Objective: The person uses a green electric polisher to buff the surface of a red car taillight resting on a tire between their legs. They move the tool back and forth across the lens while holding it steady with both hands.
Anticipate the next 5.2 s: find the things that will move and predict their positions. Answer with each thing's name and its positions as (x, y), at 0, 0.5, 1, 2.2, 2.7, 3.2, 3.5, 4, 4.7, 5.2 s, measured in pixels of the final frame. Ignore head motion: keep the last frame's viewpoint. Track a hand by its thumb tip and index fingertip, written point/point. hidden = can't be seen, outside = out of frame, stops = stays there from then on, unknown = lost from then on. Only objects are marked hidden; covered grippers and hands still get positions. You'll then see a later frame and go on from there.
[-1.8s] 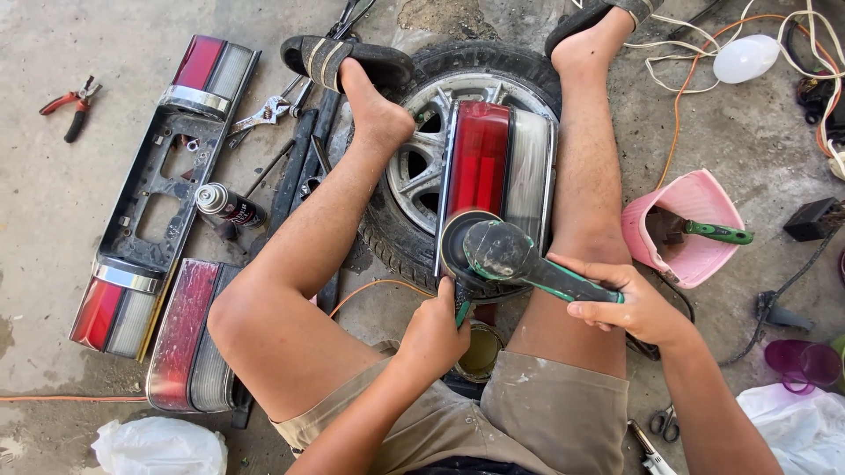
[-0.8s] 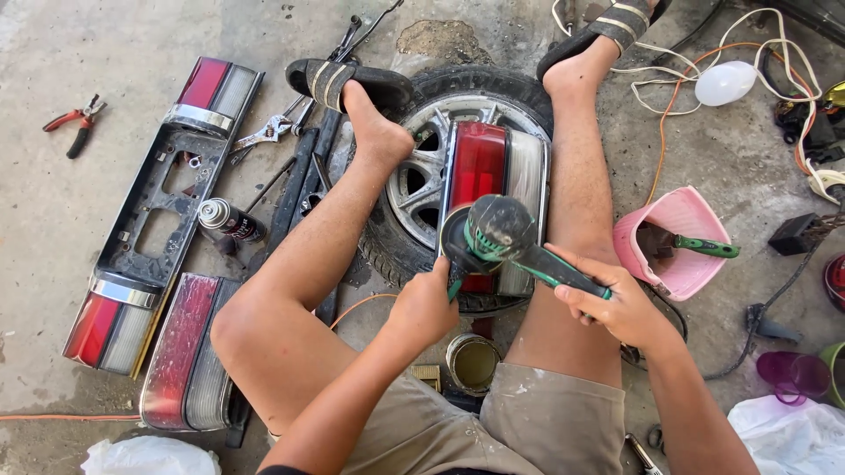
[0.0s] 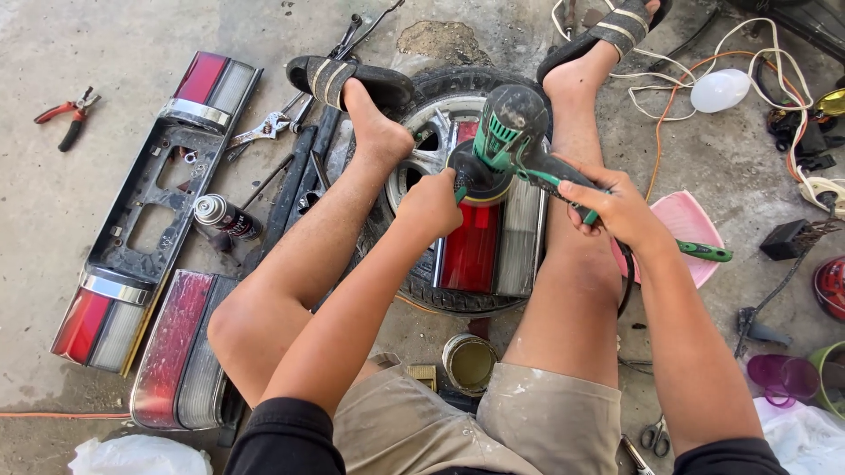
green and black electric polisher: (512, 145) (512, 172) (505, 236) (510, 193) (514, 152) (524, 132) (511, 148) (505, 189) (503, 244) (501, 273)
right hand: (563, 187)/(548, 161) (563, 223)/(551, 189) (549, 297)/(544, 254) (552, 254)/(550, 219) (560, 200)/(551, 175) (569, 176)/(558, 155) (560, 198)/(548, 172) (555, 245)/(544, 209) (556, 305)/(547, 264) (554, 335)/(544, 292)

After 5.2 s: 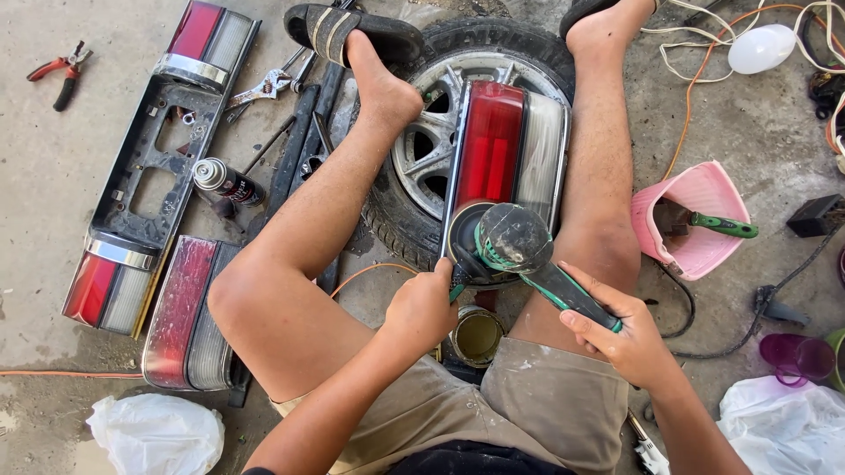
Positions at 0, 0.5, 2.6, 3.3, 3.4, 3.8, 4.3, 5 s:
green and black electric polisher: (511, 248) (510, 266) (542, 101) (532, 185) (531, 196) (528, 234) (522, 271) (531, 228)
left hand: (368, 32)/(376, 42) (369, 29)/(379, 37) (464, 180)/(470, 164) (458, 250)/(458, 232) (458, 258)/(458, 239) (460, 292)/(452, 259) (456, 324)/(447, 286) (454, 283)/(456, 260)
right hand: (565, 314)/(557, 268) (563, 335)/(557, 286) (603, 154)/(584, 132) (589, 245)/(576, 205) (589, 255)/(576, 213) (582, 296)/(578, 248) (575, 340)/(573, 291) (586, 290)/(580, 243)

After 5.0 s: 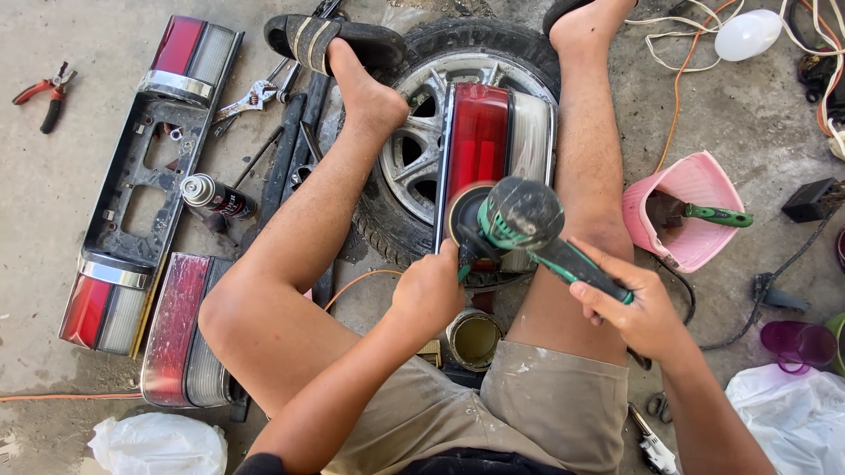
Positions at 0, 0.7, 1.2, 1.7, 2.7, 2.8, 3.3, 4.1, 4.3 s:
green and black electric polisher: (519, 227) (531, 135) (536, 86) (523, 107) (512, 192) (513, 197) (510, 239) (507, 270) (505, 272)
left hand: (446, 285)/(447, 262) (449, 204)/(454, 186) (421, 127)/(430, 116) (345, 35)/(361, 47) (341, 34)/(356, 36) stops
right hand: (575, 287)/(568, 241) (585, 193)/(580, 156) (584, 140)/(580, 110) (570, 173)/(564, 132) (569, 258)/(562, 211) (571, 264)/(564, 217) (567, 305)/(564, 254) (561, 337)/(558, 285) (560, 339)/(557, 287)

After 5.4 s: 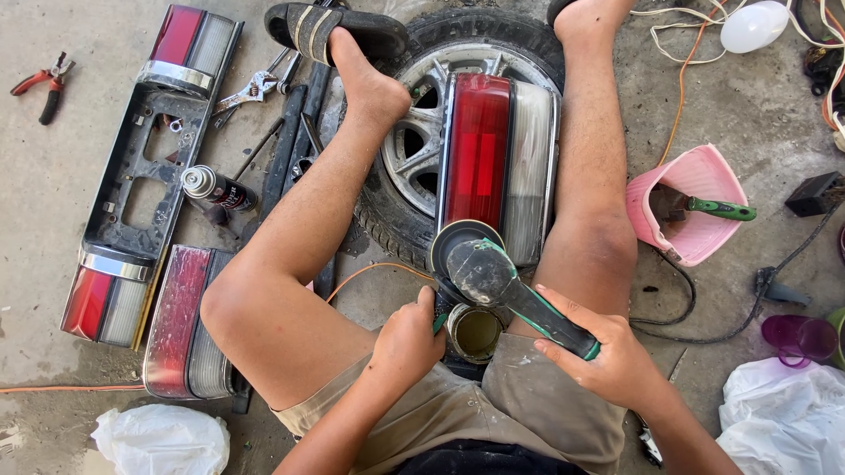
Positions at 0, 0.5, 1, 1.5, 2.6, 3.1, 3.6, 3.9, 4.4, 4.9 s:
green and black electric polisher: (486, 277) (471, 263) (466, 236) (470, 211) (480, 109) (484, 90) (475, 120) (472, 142) (464, 178) (463, 205)
left hand: (344, 24)/(364, 21) (346, 25)/(364, 24) (345, 24)/(363, 24) (342, 27)/(362, 28) (423, 191)/(424, 175) (431, 172)/(435, 156) (344, 33)/(361, 38) stops
right hand: (539, 347)/(538, 291) (527, 332)/(520, 273) (527, 305)/(517, 247) (529, 275)/(522, 218) (535, 161)/(530, 117) (540, 138)/(536, 93) (533, 171)/(529, 125) (531, 195)/(525, 148) (529, 230)/(519, 180) (529, 260)/(517, 209)

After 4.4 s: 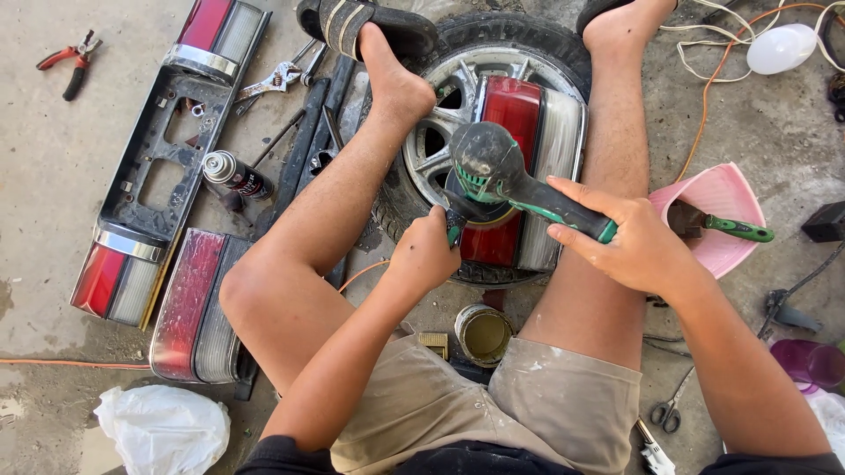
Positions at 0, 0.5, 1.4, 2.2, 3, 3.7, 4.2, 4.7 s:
green and black electric polisher: (491, 177) (488, 204) (477, 243) (471, 260) (486, 178) (509, 99) (534, 72) (534, 88)
left hand: (381, 23)/(389, 29) (384, 24)/(392, 32) (383, 19)/(396, 17) (385, 18)/(399, 21) (382, 21)/(394, 28) (380, 19)/(393, 26) (461, 156)/(463, 143) (461, 170)/(464, 158)
right hand: (556, 233)/(549, 182) (553, 262)/(544, 211) (541, 301)/(527, 248) (533, 322)/(520, 267) (550, 230)/(543, 182) (567, 146)/(561, 106) (589, 119)/(584, 83) (590, 139)/(584, 102)

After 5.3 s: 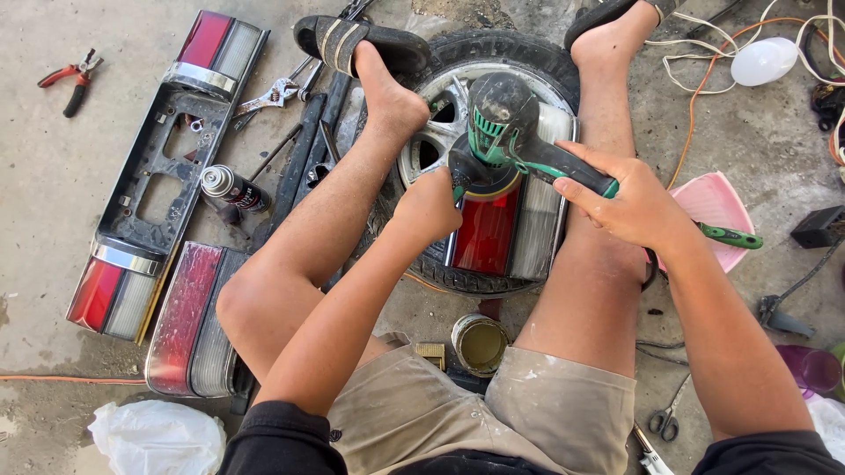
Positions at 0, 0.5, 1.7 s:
green and black electric polisher: (506, 135) (484, 175) (456, 261)
left hand: (446, 212)/(444, 194) (440, 247)/(431, 229) (432, 325)/(419, 300)
right hand: (561, 186)/(556, 147) (543, 222)/(534, 178) (523, 313)/(505, 269)

